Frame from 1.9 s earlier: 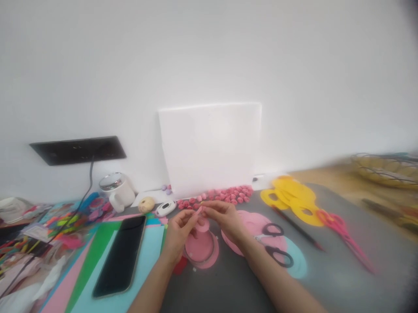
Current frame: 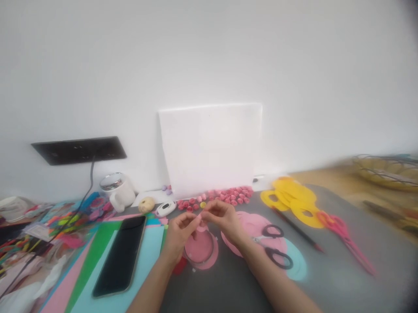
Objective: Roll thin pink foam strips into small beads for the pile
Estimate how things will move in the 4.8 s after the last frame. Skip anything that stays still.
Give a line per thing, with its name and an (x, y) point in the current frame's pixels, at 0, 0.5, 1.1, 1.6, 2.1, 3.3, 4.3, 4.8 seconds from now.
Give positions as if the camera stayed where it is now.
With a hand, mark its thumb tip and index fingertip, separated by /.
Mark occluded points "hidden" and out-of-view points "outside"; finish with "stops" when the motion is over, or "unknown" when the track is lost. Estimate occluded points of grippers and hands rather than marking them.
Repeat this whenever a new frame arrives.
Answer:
right hand: (203, 214)/(206, 213) (203, 214)/(202, 212) (201, 217)/(203, 217) (201, 217)/(198, 217) (201, 218)/(202, 218) (199, 220)/(198, 219) (201, 219)/(201, 212) (201, 218)/(200, 223)

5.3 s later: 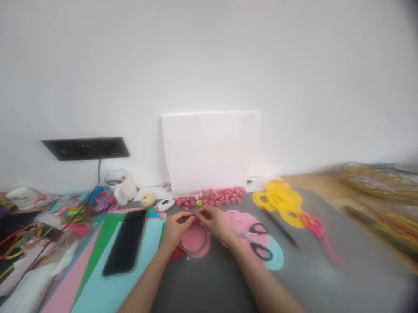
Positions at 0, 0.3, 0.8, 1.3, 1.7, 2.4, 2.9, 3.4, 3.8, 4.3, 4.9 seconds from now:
pink foam spiral strip: (196, 216) (196, 216) (195, 214) (195, 215) (194, 214) (191, 214) (194, 213) (195, 211) (193, 212) (192, 212) (188, 229)
left hand: (194, 218)/(193, 216) (195, 218)/(193, 215) (194, 216)/(194, 217) (193, 216)/(194, 217) (192, 215)/(193, 216) (190, 213)/(191, 214) (192, 214)/(194, 214) (195, 216)/(194, 207) (192, 214)/(193, 211) (192, 214)/(194, 212) (191, 229)/(194, 228)
right hand: (198, 215)/(195, 217) (200, 216)/(194, 217) (199, 216)/(194, 216) (199, 216)/(194, 219) (199, 215)/(194, 218) (194, 215)/(192, 215) (196, 216)/(195, 215) (195, 213)/(195, 211) (193, 215)/(192, 213) (219, 224)/(211, 224) (205, 243)/(200, 245)

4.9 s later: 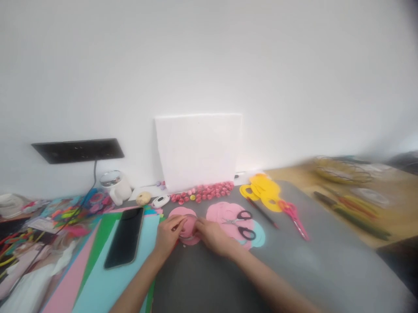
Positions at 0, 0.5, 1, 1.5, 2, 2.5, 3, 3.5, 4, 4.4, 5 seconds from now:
pink foam spiral strip: (184, 221) (187, 213) (184, 215) (181, 212) (182, 215) (180, 211) (182, 210) (182, 210) (182, 211) (184, 214) (183, 209)
thin roll of tape: (187, 227) (190, 221) (191, 216) (188, 214) (189, 215) (185, 211) (186, 212) (189, 213) (188, 213) (191, 216) (187, 214)
black-handled scissors: (240, 223) (240, 223) (240, 223) (240, 225) (257, 212) (221, 214) (210, 223) (208, 218) (212, 221) (200, 214) (201, 215)
left hand: (186, 220)/(189, 220) (189, 214)/(190, 212) (190, 213)/(189, 212) (185, 213)/(185, 212) (187, 213)/(187, 213) (183, 210)/(182, 209) (184, 210)/(183, 209) (186, 211)/(185, 209) stops
right hand: (199, 233)/(195, 235) (193, 226)/(193, 222) (198, 219)/(191, 214) (247, 227)/(239, 220) (250, 215)/(245, 212) (230, 219)/(220, 215) (211, 235)/(207, 217) (215, 226)/(204, 213) (208, 227)/(207, 216) (201, 219)/(197, 211) (202, 221)/(199, 209)

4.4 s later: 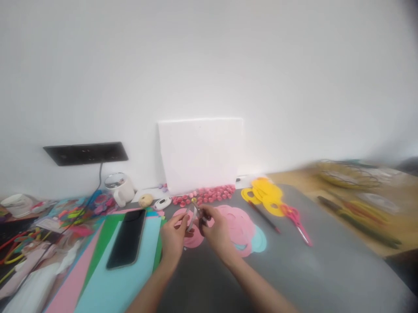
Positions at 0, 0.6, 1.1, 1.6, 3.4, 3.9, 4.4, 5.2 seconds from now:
pink foam spiral strip: (185, 216) (184, 211) (184, 212) (183, 215) (184, 209) (188, 208) (186, 204) (185, 206)
thin roll of tape: (191, 218) (188, 217) (188, 216) (188, 218) (188, 227) stops
black-handled scissors: (201, 217) (201, 217) (206, 222) (209, 216) (223, 236) stops
left hand: (190, 215)/(189, 216) (188, 214)/(187, 214) (187, 212)/(186, 212) (188, 216)/(187, 216) (185, 209)/(186, 208) (190, 207)/(189, 206) (187, 203)/(187, 202) (186, 206)/(185, 204)
right hand: (201, 222)/(197, 213) (203, 224)/(199, 212) (205, 227)/(199, 219) (217, 222)/(208, 218) (213, 231)/(208, 239) unknown

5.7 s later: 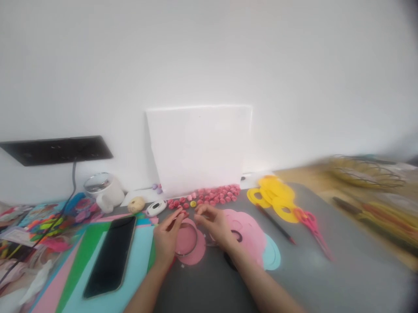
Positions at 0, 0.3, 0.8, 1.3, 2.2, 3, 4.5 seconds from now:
pink foam spiral strip: (182, 212) (191, 217) (197, 222) (199, 223) (198, 223) (196, 222) (193, 221)
left hand: (184, 216)/(183, 209) (192, 222)/(189, 214) (197, 227)/(199, 224) (196, 229)/(202, 227) (196, 228)/(200, 227) (195, 225)/(197, 224) (193, 225)/(193, 222)
right hand: (195, 217)/(198, 220) (199, 215)/(202, 219) (200, 221)/(200, 224) (202, 224)/(202, 225) (201, 222)/(205, 219) (201, 221)/(197, 223) (198, 219)/(197, 221)

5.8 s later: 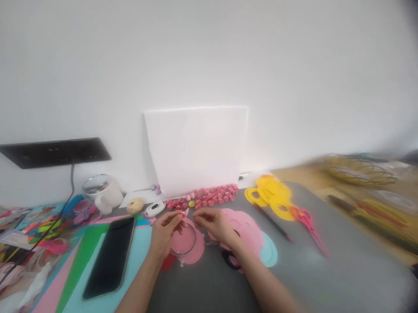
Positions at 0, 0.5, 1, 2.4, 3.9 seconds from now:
pink foam spiral strip: (184, 213) (188, 216) (189, 220) (190, 220) (174, 211)
left hand: (182, 215)/(183, 213) (186, 219)/(186, 216) (187, 220)/(188, 217) (189, 219)/(190, 218) (176, 214)/(175, 209)

